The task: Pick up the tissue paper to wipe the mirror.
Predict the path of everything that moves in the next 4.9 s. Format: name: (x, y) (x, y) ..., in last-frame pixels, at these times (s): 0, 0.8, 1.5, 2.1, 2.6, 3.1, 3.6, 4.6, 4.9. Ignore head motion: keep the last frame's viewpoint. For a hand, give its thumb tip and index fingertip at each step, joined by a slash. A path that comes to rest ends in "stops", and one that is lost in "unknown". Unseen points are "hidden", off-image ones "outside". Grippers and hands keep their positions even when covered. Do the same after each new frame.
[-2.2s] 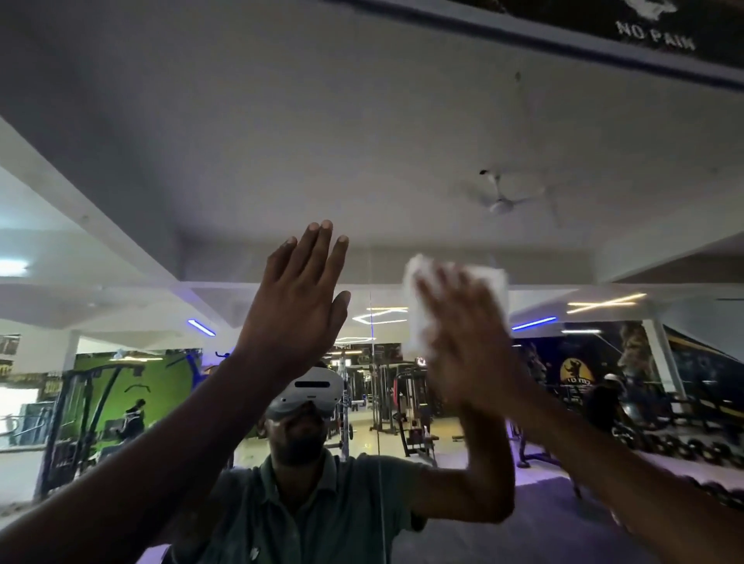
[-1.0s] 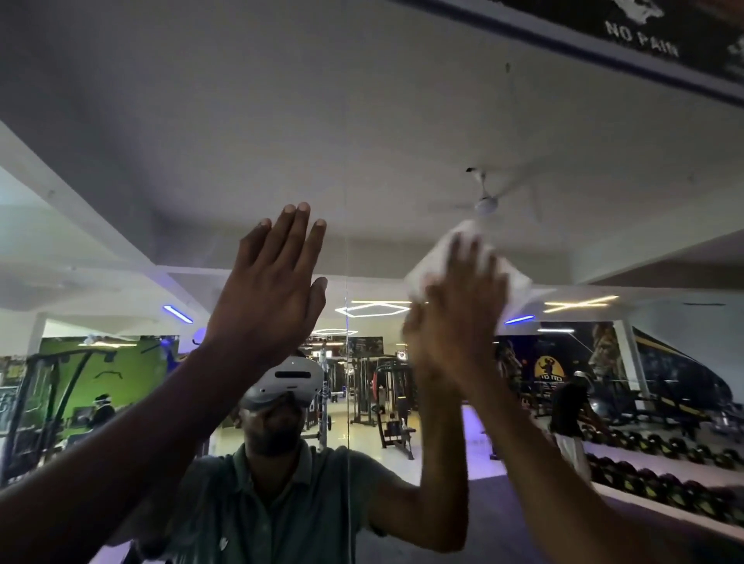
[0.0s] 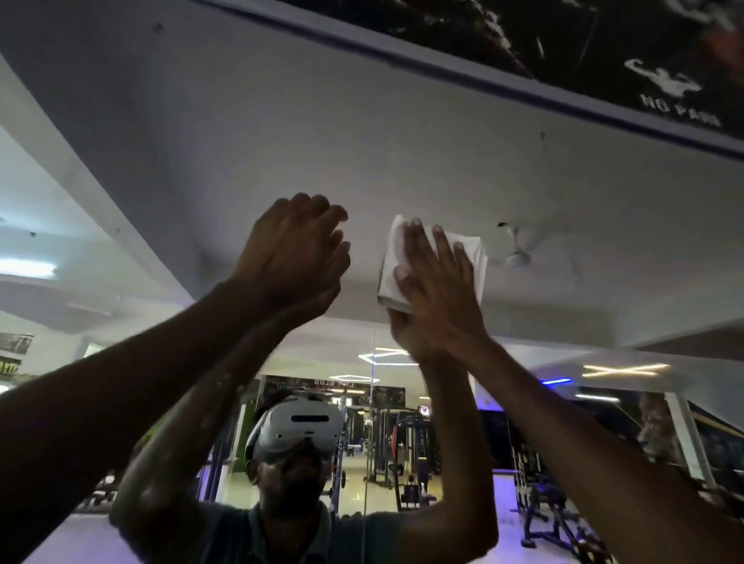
folded white tissue paper: (432, 267) (541, 187) (441, 216) (428, 142) (417, 199) (463, 270) (487, 282) (439, 217) (414, 261)
left hand: (344, 242)/(333, 223) (336, 194)/(312, 148) (331, 207)/(310, 161) (350, 181)/(331, 132) (348, 184)/(329, 134) (377, 223)/(356, 178) (334, 275)/(317, 229) stops
right hand: (387, 285)/(398, 235) (514, 167)/(537, 155) (403, 215)/(423, 178) (395, 141)/(402, 130) (372, 222)/(374, 176) (428, 290)/(433, 229) (458, 306)/(448, 260) (406, 221)/(409, 182) (373, 268)/(384, 220)

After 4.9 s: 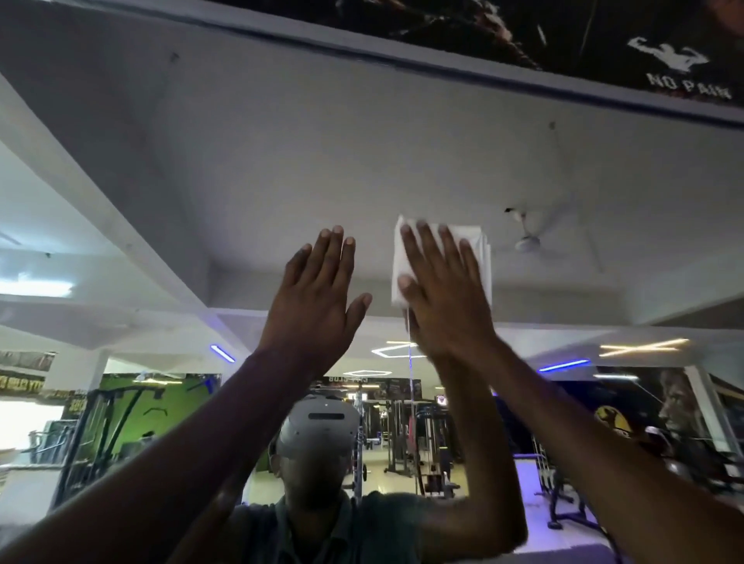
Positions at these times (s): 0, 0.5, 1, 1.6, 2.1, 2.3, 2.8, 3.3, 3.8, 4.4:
folded white tissue paper: (441, 265) (498, 285) (571, 300) (497, 313) (449, 323) (471, 433) (477, 375) (507, 463) (508, 492) (541, 496)
left hand: (365, 289)/(344, 238) (361, 291)/(341, 241) (391, 310)/(368, 257) (376, 328)/(360, 275) (366, 324)/(360, 274) (375, 328)/(363, 278) (386, 354)/(377, 297) (404, 418)/(387, 354) (396, 439)/(385, 373) (399, 443)/(383, 374)
right hand: (402, 274)/(407, 227) (461, 293)/(477, 244) (536, 292)/(557, 252) (453, 326)/(474, 276) (409, 334)/(421, 280) (429, 457)/(424, 382) (428, 407)/(431, 337) (452, 486)/(457, 407) (457, 521)/(450, 436) (504, 517)/(499, 440)

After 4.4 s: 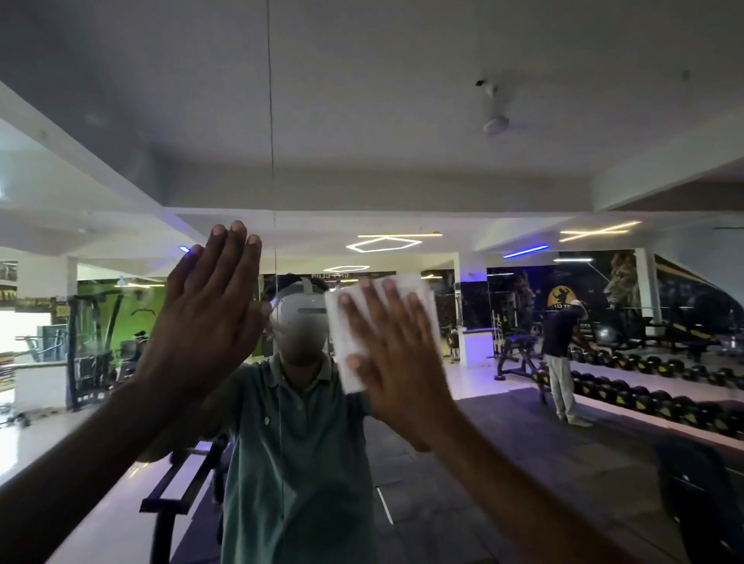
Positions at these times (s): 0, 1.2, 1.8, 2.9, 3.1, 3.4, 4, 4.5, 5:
folded white tissue paper: (384, 331) (383, 233) (416, 301) (425, 286) (205, 347) (232, 259) (192, 304) (212, 326) (207, 326)
left hand: (261, 298)/(246, 239) (187, 307)/(162, 246) (213, 309)/(159, 254) (94, 304)/(46, 247) outside outside outside outside outside
right hand: (352, 348)/(355, 292) (348, 225)/(385, 190) (374, 289)/(411, 243) (389, 291)/(411, 239) (163, 369)/(154, 305) (185, 261)/(220, 205) (142, 286)/(198, 241) (170, 307)/(227, 261) (167, 316)/(216, 266)

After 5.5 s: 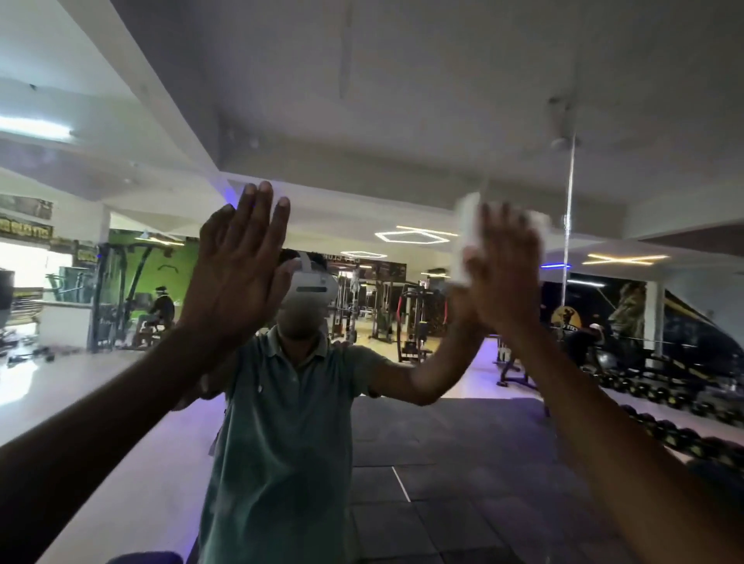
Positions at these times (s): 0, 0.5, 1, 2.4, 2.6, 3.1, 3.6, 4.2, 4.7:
folded white tissue paper: (500, 244) (468, 272) (432, 324) (433, 354) (478, 290) (442, 200) (434, 195) (525, 153) (538, 140)
left hand: (286, 253)/(274, 197) (285, 254)/(276, 197) (320, 282)/(314, 224) (328, 312)/(318, 254) (325, 313)/(320, 255) (333, 175)/(315, 122) (333, 189)/(316, 128) stops
right hand: (469, 252)/(488, 206) (437, 280)/(455, 229) (405, 326)/(409, 274) (382, 365)/(419, 313) (443, 295)/(456, 243) (415, 224)/(415, 163) (404, 212)/(408, 154) (493, 153)/(520, 109) (508, 134)/(533, 98)

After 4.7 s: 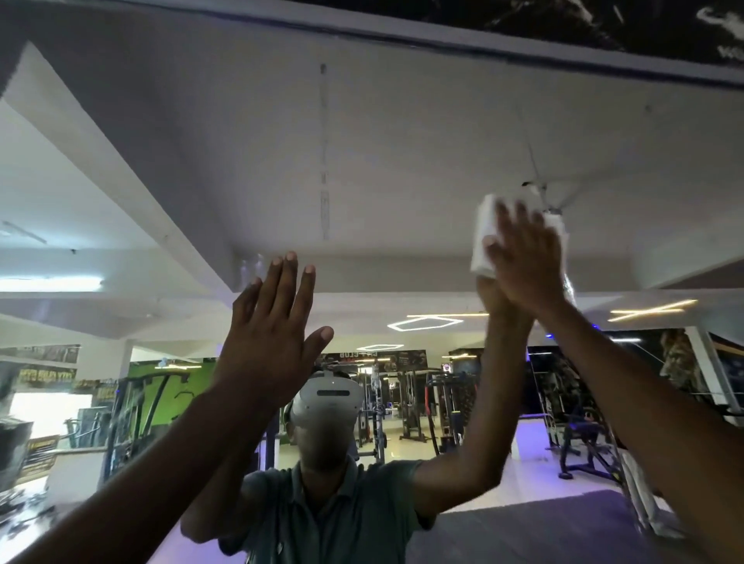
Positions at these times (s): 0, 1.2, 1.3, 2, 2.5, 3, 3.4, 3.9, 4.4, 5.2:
folded white tissue paper: (520, 241) (502, 264) (414, 306) (397, 231) (356, 177) (378, 132) (509, 144) (506, 185) (407, 257) (265, 281)
left hand: (325, 322)/(306, 267) (321, 326)/(302, 272) (324, 324)/(303, 270) (283, 209)/(272, 179) (289, 201)/(275, 167) (290, 198)/(274, 164) (290, 200)/(275, 164) (290, 206)/(274, 177) (190, 246)/(192, 209) (75, 289)/(73, 237)
right hand: (488, 241)/(503, 205) (466, 258)/(495, 223) (371, 323)/(382, 266) (378, 260)/(365, 203) (318, 193)/(314, 149) (341, 132)/(350, 98) (482, 137)/(498, 116) (472, 192)/(485, 165) (379, 273)/(382, 219) (212, 292)/(249, 236)

